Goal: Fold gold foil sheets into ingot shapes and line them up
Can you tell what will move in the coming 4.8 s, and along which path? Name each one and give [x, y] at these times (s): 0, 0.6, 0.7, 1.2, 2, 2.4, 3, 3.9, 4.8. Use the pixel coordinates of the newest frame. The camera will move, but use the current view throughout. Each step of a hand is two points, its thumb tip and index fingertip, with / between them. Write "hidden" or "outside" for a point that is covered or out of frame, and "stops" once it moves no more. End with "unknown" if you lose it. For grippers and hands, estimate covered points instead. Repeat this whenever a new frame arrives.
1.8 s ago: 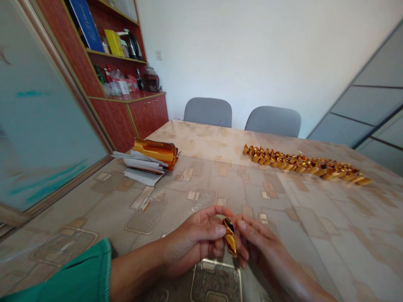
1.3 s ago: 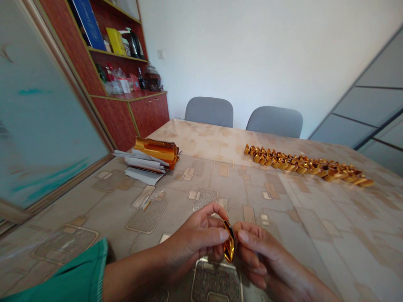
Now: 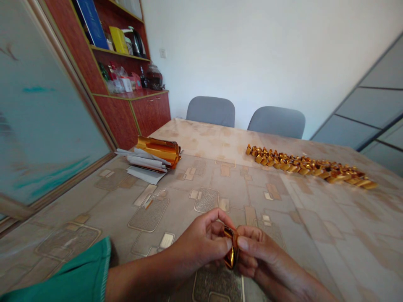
folded gold foil ingot: [231, 247] [233, 245] [233, 246] [234, 247] [236, 242] [232, 244] [237, 232] [228, 227] [236, 228]
left hand: [241, 247]/[231, 232] [238, 240]/[233, 232] [238, 239]/[232, 231] [240, 241]/[233, 232] [234, 238]/[236, 227] [238, 241]/[231, 228] [238, 263]/[242, 218] [240, 251]/[230, 220] [234, 239]/[231, 225]
right hand: [240, 241]/[240, 253] [242, 240]/[242, 253] [241, 238]/[244, 257] [242, 240]/[244, 257] [242, 238]/[235, 242] [240, 239]/[236, 248] [246, 232]/[235, 231] [234, 250]/[225, 228] [233, 235]/[232, 222]

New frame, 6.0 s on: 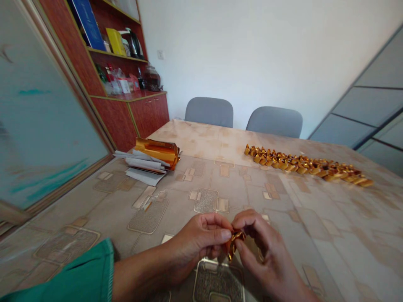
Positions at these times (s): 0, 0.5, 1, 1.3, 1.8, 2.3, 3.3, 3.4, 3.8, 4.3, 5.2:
folded gold foil ingot: [234, 243] [234, 249] [237, 244] [239, 244] [240, 242] [237, 226] [238, 227] [237, 227] [236, 226] [236, 224] [252, 158]
left hand: [235, 236]/[230, 234] [237, 243]/[231, 238] [234, 239]/[236, 234] [237, 241]/[229, 234] [237, 240]/[228, 237] [222, 222]/[226, 212] [231, 229]/[231, 219] [231, 228]/[231, 219] [230, 227]/[232, 218] [233, 234]/[229, 218] [229, 238]/[228, 226]
right hand: [238, 241]/[234, 237] [232, 244]/[233, 237] [238, 237]/[235, 234] [233, 240]/[233, 235] [235, 237]/[233, 233] [238, 232]/[236, 223] [233, 240]/[226, 234] [233, 241]/[225, 232] [233, 243]/[228, 240] [235, 234]/[228, 223] [250, 158]/[252, 153]

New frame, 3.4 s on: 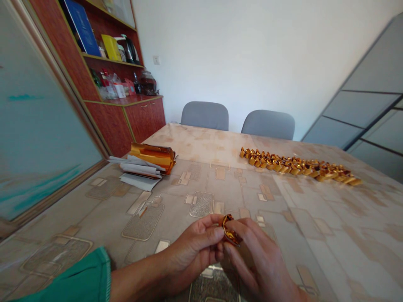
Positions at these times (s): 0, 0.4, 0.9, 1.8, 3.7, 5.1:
folded gold foil ingot: [230, 230] [230, 229] [231, 225] [247, 160] stops
gold foil sheet with white back: hidden hidden hidden hidden [145, 158] [232, 244]
left hand: [226, 231]/[226, 222] [224, 230]/[227, 221] [228, 237]/[224, 221] [224, 242]/[224, 230] [136, 152]/[141, 156] [219, 244]/[222, 239]
right hand: [228, 244]/[220, 235] [228, 246]/[223, 243] [230, 237]/[223, 226] [245, 161]/[247, 155] [234, 205]/[234, 212] [249, 251]/[241, 249]

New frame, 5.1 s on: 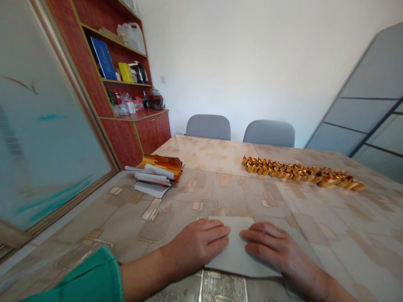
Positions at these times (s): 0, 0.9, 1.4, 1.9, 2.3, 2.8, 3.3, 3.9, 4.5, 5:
gold foil sheet with white back: [238, 247] [235, 236] [235, 235] [234, 235] [234, 234] [234, 233] [234, 234] [239, 229] [237, 231] [235, 230]
left hand: [225, 246]/[229, 242] [221, 249]/[232, 237] [229, 273]/[234, 232] [230, 281]/[237, 246] [234, 295]/[238, 243] [233, 293]/[237, 242] [230, 299]/[238, 249] [226, 295]/[240, 245] [214, 289]/[227, 247] [220, 247]/[222, 248]
right hand: [254, 254]/[247, 252] [249, 227]/[251, 239] [248, 225]/[251, 234] [249, 225]/[252, 233] [250, 224]/[253, 234] [251, 225]/[252, 234] [251, 225]/[251, 232] [251, 256]/[236, 246] [268, 257]/[253, 248] [264, 253]/[252, 250]

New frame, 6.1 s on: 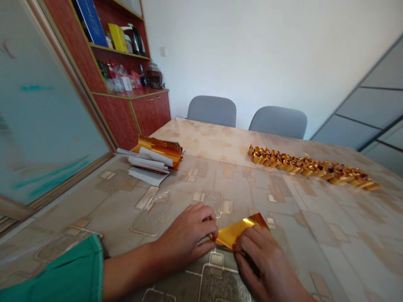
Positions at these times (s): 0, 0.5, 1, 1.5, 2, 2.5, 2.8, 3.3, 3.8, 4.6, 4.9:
gold foil sheet with white back: [236, 232] [233, 233] [235, 235] [228, 227] [230, 228] [230, 229] [225, 230] stops
left hand: [217, 239]/[216, 241] [225, 248]/[214, 255] [217, 252]/[216, 257] [209, 234]/[215, 223] [209, 230]/[216, 230] [208, 233]/[216, 230] [207, 229]/[214, 229] [220, 270]/[229, 248] [216, 293]/[230, 252] [202, 254]/[213, 227] [219, 279]/[228, 249]
right hand: [240, 248]/[235, 259] [236, 250]/[234, 259] [254, 258]/[251, 263] [229, 235]/[232, 247] [230, 237]/[225, 246] [230, 241]/[225, 244] [235, 241]/[228, 240] [233, 241]/[225, 234] [236, 242]/[226, 233] [234, 239]/[226, 231] [234, 240]/[225, 230]

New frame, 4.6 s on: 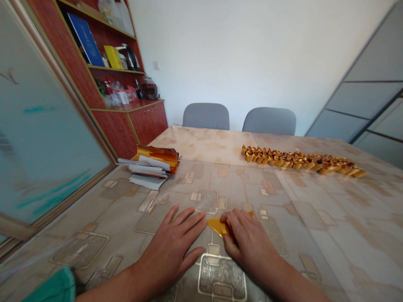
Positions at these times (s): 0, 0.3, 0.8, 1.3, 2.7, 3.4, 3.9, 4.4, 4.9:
gold foil sheet with white back: [222, 226] [223, 225] [234, 223] [230, 228] [227, 226] [227, 220] [219, 223] [218, 224] [217, 226]
left hand: [202, 249]/[210, 223] [218, 269]/[225, 241] [219, 250]/[225, 233] [218, 214]/[221, 217] [220, 254]/[226, 238] [219, 237]/[222, 233] [212, 243]/[210, 239] [207, 238]/[203, 239] [209, 236]/[207, 230]
right hand: [231, 233]/[223, 227] [231, 234]/[222, 225] [253, 226]/[246, 218] [246, 248]/[236, 232] [238, 220]/[229, 222] [240, 224]/[227, 216] [229, 236]/[228, 238] [227, 227]/[227, 234] [227, 228]/[229, 234]

